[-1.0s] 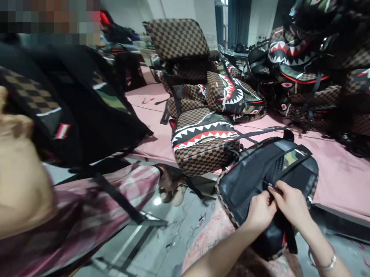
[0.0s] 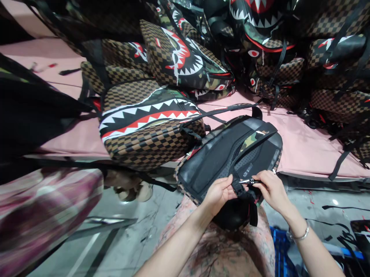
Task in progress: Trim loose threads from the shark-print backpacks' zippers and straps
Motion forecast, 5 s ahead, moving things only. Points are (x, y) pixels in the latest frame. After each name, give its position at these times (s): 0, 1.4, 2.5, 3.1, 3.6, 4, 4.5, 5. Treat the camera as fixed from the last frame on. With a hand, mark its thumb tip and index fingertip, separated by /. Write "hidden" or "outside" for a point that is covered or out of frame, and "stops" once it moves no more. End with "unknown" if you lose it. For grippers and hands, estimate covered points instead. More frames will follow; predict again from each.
black thread snips with red ribbon: (251, 182) (243, 183) hidden (240, 210) (226, 197) (228, 193) (238, 176) (230, 189)
right hand: (255, 183)/(252, 182) (247, 185)/(245, 185) unknown

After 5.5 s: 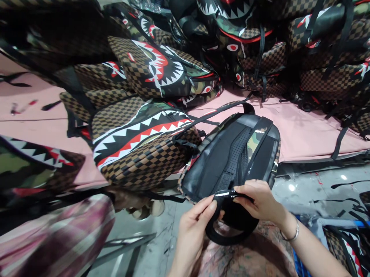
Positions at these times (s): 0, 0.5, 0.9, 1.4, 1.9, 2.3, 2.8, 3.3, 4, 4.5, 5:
black thread snips with red ribbon: (232, 195) (270, 172) (262, 193) (263, 187) (261, 193) (263, 191) (268, 196) (267, 195) (268, 193) (260, 195) (260, 193)
left hand: (217, 205)/(218, 196) (215, 200)/(220, 213) (245, 183)/(240, 194) (240, 180)/(233, 174) (248, 191)/(250, 195) (250, 188)/(245, 194) (244, 184)/(241, 191) (246, 186)/(243, 193) (246, 187)/(245, 191) stops
right hand: (235, 201)/(234, 196) (274, 178)/(269, 181) (257, 197)/(254, 192) (254, 192)/(254, 191) (254, 196)/(251, 193) (255, 194)/(254, 192) (266, 200)/(265, 194) (262, 197)/(260, 196) (264, 194)/(262, 194) (262, 201)/(258, 192) (266, 197)/(260, 191)

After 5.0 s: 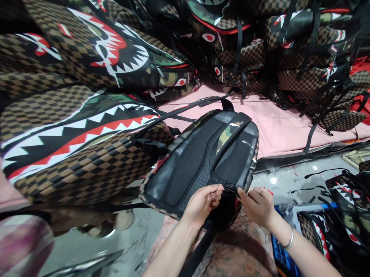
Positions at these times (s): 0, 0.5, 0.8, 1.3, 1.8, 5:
checkered shark-print backpack with black back panel: (205, 165) (205, 166) (204, 165) (204, 165) (206, 166) (210, 103)
black thread snips with red ribbon: (237, 193) (246, 191) (244, 191) (245, 189) (247, 184) (220, 149)
left hand: (221, 187)/(220, 191) (225, 189)/(226, 191) (229, 191)/(230, 190) (229, 191)/(230, 191) (230, 187)/(226, 195) (199, 131)/(184, 111)
right hand: (242, 197)/(237, 191) (242, 196)/(240, 193) (240, 195)/(239, 194) (240, 192)/(239, 194) (246, 187)/(244, 183) (205, 144)/(218, 125)

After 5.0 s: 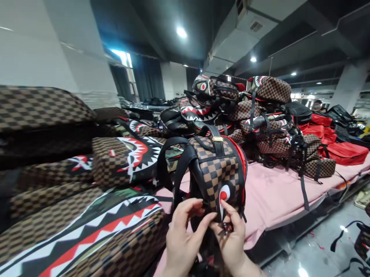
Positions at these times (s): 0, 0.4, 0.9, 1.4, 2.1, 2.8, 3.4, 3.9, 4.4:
checkered shark-print backpack with black back panel: (215, 189) (219, 188) (217, 193) (215, 193) (216, 193) (215, 193) (219, 194) (221, 195) (221, 198)
black thread snips with red ribbon: (225, 226) (230, 231) (231, 225) (225, 222) (224, 222) (223, 222) (244, 199) (237, 170) (231, 169)
left hand: (210, 214)/(201, 201) (207, 212)/(215, 206) (203, 209)/(200, 217) (200, 220)/(195, 227) (205, 227)/(199, 233) (205, 223)/(203, 227) (203, 180)/(201, 172) (217, 158)/(215, 162) (212, 148)/(210, 158)
right hand: (213, 224)/(221, 203) (222, 229)/(224, 209) (235, 224)/(230, 241) (229, 220)/(226, 239) (230, 220)/(227, 238) (230, 224)/(227, 241) (245, 197)/(241, 208) (239, 174)/(238, 182) (235, 174)/(235, 184)

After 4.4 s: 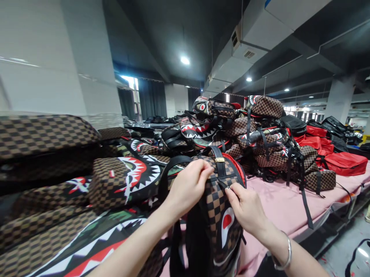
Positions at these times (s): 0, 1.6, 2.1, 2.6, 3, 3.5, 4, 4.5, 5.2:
checkered shark-print backpack with black back panel: (215, 215) (214, 211) (215, 211) (212, 216) (216, 219) (224, 223) (223, 224) (217, 230) (219, 229)
black thread snips with red ribbon: (225, 185) (240, 199) (238, 200) (234, 193) (237, 192) (238, 187) (232, 182) (238, 223) (226, 232)
left hand: (208, 166)/(206, 176) (207, 209)/(207, 199) (209, 199)/(198, 183) (217, 203)/(200, 192) (216, 211)/(215, 197) (219, 220)/(216, 202) (211, 236)/(218, 215) (201, 237)/(213, 212) (200, 236)/(212, 217)
right hand: (229, 190)/(230, 201) (232, 203)/(233, 202) (236, 207)/(233, 194) (235, 207)/(230, 186) (238, 203)/(229, 185) (238, 194)/(229, 188) (233, 188)/(228, 197) (238, 228)/(234, 215) (233, 234)/(227, 229)

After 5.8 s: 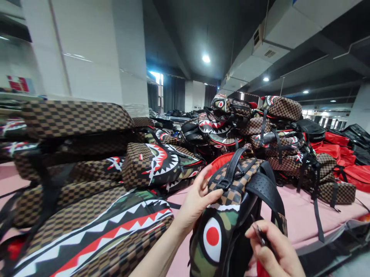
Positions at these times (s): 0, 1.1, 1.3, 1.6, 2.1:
checkered shark-print backpack with black back panel: (232, 219) (227, 222) stops
black thread snips with red ribbon: (259, 233) (255, 207) (256, 203) (245, 188) (241, 187)
left hand: (221, 189)/(215, 168) (214, 202)/(214, 196) (213, 194)/(215, 197) (214, 184)/(215, 189) (211, 180)/(212, 186)
right hand: (257, 254)/(245, 241) (256, 215)/(255, 209) (254, 213)/(252, 203) (244, 193)/(246, 186) (237, 191)/(238, 191)

